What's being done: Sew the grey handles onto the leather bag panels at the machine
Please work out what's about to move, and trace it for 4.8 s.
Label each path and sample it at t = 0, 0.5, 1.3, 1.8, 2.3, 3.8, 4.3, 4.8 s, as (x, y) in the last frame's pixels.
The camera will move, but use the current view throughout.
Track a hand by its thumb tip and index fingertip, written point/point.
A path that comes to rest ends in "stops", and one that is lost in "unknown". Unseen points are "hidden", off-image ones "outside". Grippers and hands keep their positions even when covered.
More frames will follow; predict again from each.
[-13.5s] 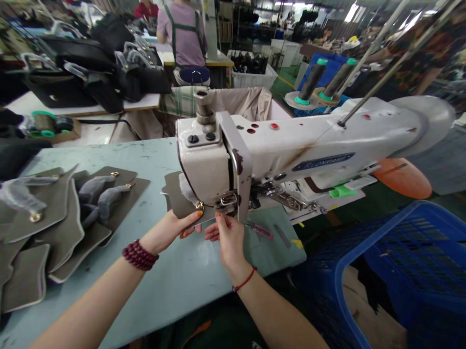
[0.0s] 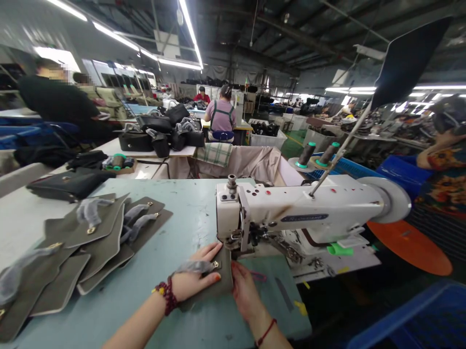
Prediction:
grey leather bag panel with wrapped handle: (204, 279) (199, 277) (178, 275) (178, 275) (180, 271) (188, 266) (186, 268) (183, 269)
left hand: (217, 273)/(220, 245) (215, 255)/(220, 247) (220, 271)/(225, 253) (221, 270)/(225, 253) (221, 265)/(223, 250) (217, 259)/(222, 249) stops
right hand: (232, 264)/(223, 260) (227, 265)/(221, 259) (227, 263)/(221, 271) (227, 262)/(219, 268) (227, 258)/(220, 267) (241, 261)/(229, 266) (229, 266)/(222, 266) (229, 264)/(222, 272)

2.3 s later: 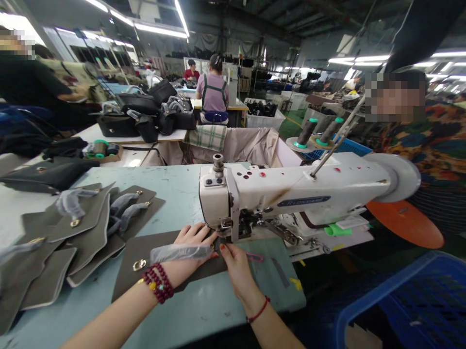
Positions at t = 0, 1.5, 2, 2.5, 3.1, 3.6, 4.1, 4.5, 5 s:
grey leather bag panel with wrapped handle: (172, 260) (181, 254) (178, 257) (176, 258) (176, 256) (175, 248) (187, 241) (186, 246) (182, 248)
left hand: (215, 251)/(218, 236) (211, 245)/(216, 235) (212, 246)/(215, 235) (214, 246)/(216, 235) (217, 246)/(214, 240) (216, 236)/(214, 235) (206, 242)/(205, 240) (217, 241)/(220, 256) unknown
right hand: (222, 244)/(215, 252) (236, 247)/(225, 251) (224, 252)/(217, 252) (224, 250)/(217, 257) (224, 249)/(217, 257) (224, 241)/(216, 253) (222, 233)/(218, 250) (221, 234)/(220, 251) (223, 240)/(220, 252)

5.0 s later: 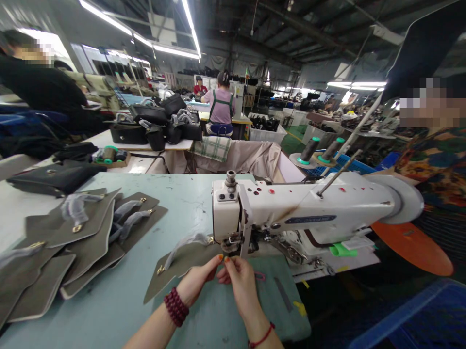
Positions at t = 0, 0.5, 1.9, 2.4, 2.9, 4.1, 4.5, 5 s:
grey leather bag panel with wrapped handle: (185, 261) (187, 256) (191, 277) (188, 280) (214, 308) (220, 310) (217, 298) (216, 281)
right hand: (227, 255)/(223, 267) (227, 250)/(221, 262) (221, 254)/(212, 253) (217, 252)/(210, 266) (224, 255)/(224, 269) (229, 284)/(224, 298) (227, 267)/(224, 283) (226, 252)/(223, 266)

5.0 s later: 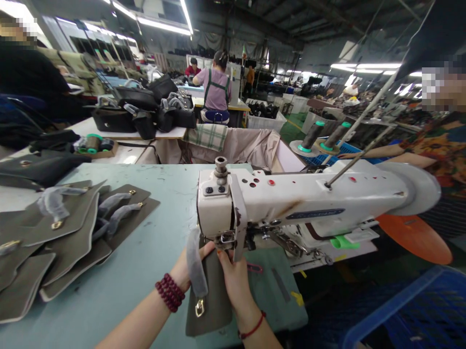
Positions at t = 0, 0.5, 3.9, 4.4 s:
left hand: (218, 241)/(217, 232) (218, 248)/(221, 246) unknown
right hand: (220, 248)/(218, 262) (225, 249)/(223, 264) (230, 259)/(223, 263) unknown

